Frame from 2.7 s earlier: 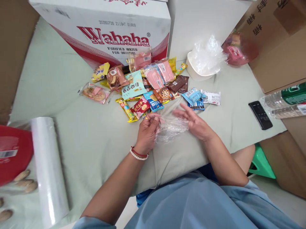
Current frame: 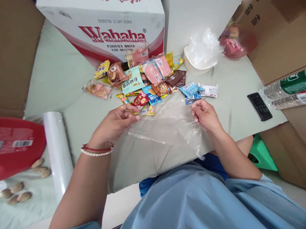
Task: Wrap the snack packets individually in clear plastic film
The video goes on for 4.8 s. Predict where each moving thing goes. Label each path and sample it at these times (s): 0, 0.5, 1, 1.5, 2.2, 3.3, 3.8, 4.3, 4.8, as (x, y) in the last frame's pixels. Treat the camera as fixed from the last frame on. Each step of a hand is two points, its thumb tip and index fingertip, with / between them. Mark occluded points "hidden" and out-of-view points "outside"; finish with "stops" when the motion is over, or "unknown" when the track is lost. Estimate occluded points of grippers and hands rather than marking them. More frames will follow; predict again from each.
clear plastic film sheet: (167, 126) (171, 133) (170, 136) (171, 137) (167, 141) stops
dark brown snack packet: (176, 78) (176, 78) (176, 78) (176, 78) (179, 80) (168, 132) (167, 133) stops
left hand: (142, 118)/(137, 112) (159, 142)/(159, 147) (159, 135)/(159, 135) (161, 134)/(163, 122) (161, 135)/(162, 123) (153, 137)/(159, 128) (149, 146)/(152, 131) (147, 153)/(140, 132) (143, 157)/(133, 136)
right hand: (189, 105)/(194, 107) (183, 104)/(187, 106) (187, 114)/(183, 110) (197, 112)/(192, 110) (183, 78)/(174, 78) (176, 135)/(166, 126) (173, 136)/(163, 127) (172, 135)/(164, 127) (170, 138)/(161, 128)

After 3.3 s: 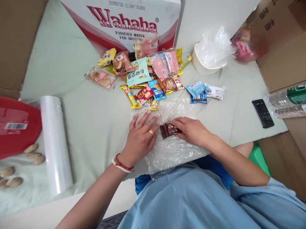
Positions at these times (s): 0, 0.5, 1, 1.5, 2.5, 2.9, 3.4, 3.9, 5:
clear plastic film sheet: (172, 140) (172, 140) (172, 140) (172, 140) (172, 127) (172, 125) (167, 130) (163, 134) (177, 128)
dark brown snack packet: (171, 130) (169, 130) (168, 130) (166, 130) (170, 129) (174, 128) (168, 126) (167, 128) (175, 124)
left hand: (155, 133)/(162, 124) (150, 141)/(154, 127) (147, 149)/(142, 127) (143, 152)/(134, 129) (136, 122)/(134, 120) (170, 137)/(173, 130) (166, 129)/(166, 130) unknown
right hand: (178, 134)/(169, 123) (175, 134)/(165, 124) (174, 133)/(166, 124) (172, 135)/(163, 124) (191, 114)/(188, 114) (167, 108)/(166, 100) (172, 126)/(164, 126) (176, 134)/(163, 135) (186, 122)/(184, 119)

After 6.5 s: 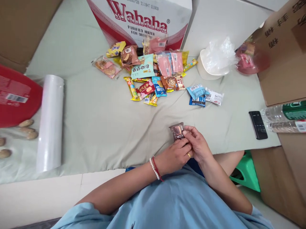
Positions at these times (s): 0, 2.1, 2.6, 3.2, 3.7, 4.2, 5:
dark brown snack packet: (178, 132) hidden (244, 60) stops
clear plastic film sheet: hidden hidden (225, 76) (203, 107) (172, 119) (173, 124) (173, 127)
right hand: (182, 131)/(184, 129) (232, 64)/(230, 61) (233, 64)/(242, 58) (209, 107)/(207, 105) (188, 125)/(188, 125) (186, 124)/(187, 127) (184, 128)/(180, 129)

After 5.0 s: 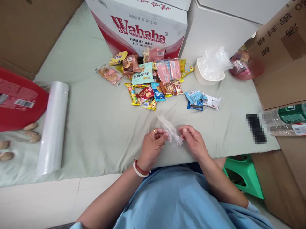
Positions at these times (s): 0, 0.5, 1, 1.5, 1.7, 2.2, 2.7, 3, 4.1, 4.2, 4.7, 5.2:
clear plastic film sheet: (171, 130) (174, 129) (176, 133) (176, 134) (169, 134) (171, 139) (164, 133) (165, 138) (174, 140) (172, 141) (168, 139) (168, 139)
pink snack packets: (169, 71) (169, 71) (169, 71) (169, 71) (169, 71) (169, 71) (169, 71) (169, 71) (169, 71) (169, 71) (169, 71) (173, 66)
left hand: (171, 133)/(166, 135) (166, 132)/(161, 133) (158, 131)/(152, 132) (154, 132)/(148, 133) (157, 139)/(149, 135) (161, 122)/(158, 125) (128, 124)/(128, 128) (127, 143)/(117, 135) (164, 139)/(166, 131) (165, 139)/(165, 128) (159, 136)/(153, 119) (158, 136)/(154, 120)
right hand: (182, 131)/(178, 132) (185, 131)/(189, 123) (199, 127)/(200, 128) (204, 129)/(205, 128) (175, 130)/(172, 117) (165, 130)/(159, 119) (191, 153)/(183, 155) (200, 152)/(194, 148) (206, 123)/(202, 116) (183, 132)/(178, 122) (189, 88)/(187, 89) (174, 65)/(178, 69)

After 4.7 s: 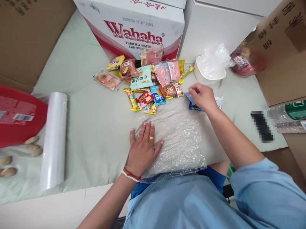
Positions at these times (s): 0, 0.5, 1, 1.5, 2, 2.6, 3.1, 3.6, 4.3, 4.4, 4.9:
pink snack packets: (167, 72) (172, 67) (161, 70) (172, 136) (171, 140) (170, 142) (169, 141) (171, 140) (172, 140) (172, 140) (174, 139)
left hand: (161, 141)/(155, 124) (160, 141)/(155, 125) (160, 141)/(155, 125) (161, 141)/(156, 124) (152, 140)/(152, 125) (155, 141)/(153, 125) (153, 144)/(149, 126) unknown
right hand: (189, 89)/(188, 90) (173, 66)/(177, 70) (160, 77)/(166, 72) (178, 141)/(172, 131) (175, 145)/(167, 133) (175, 144)/(166, 135) (173, 145)/(166, 134) (175, 144)/(169, 133) (178, 144)/(171, 133) (178, 144)/(172, 134) (181, 143)/(173, 133)

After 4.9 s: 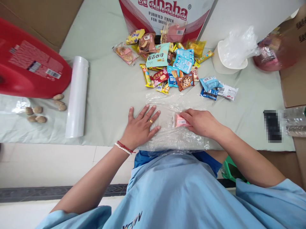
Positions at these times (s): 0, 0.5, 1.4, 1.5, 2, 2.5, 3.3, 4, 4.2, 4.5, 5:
clear plastic film sheet: (176, 125) (176, 125) (176, 125) (176, 125) (176, 125) (175, 119) (177, 113) (173, 112) (172, 111) (172, 111) (176, 110)
pink snack packets: (181, 120) (186, 121) (175, 122) (174, 121) (175, 120) (180, 120) (180, 120) (180, 120) (180, 120) (183, 120) (182, 119)
left hand: (159, 126)/(161, 111) (159, 127)/(161, 111) (159, 126)/(162, 110) (159, 126)/(162, 111) (159, 126)/(162, 111) (151, 132)/(161, 124) (150, 124)/(151, 126) (152, 116)/(150, 117) (147, 117)/(139, 109) (181, 127)/(185, 119) (181, 123)/(182, 120)
right hand: (187, 125)/(180, 116) (191, 125)/(184, 116) (181, 124)/(175, 117) (180, 125)/(174, 116) (180, 124)/(174, 114) (187, 126)/(182, 115) (202, 118)/(197, 111) (181, 111)/(180, 112) (182, 109)/(179, 111) (182, 108)/(179, 109) (177, 96)/(176, 97)

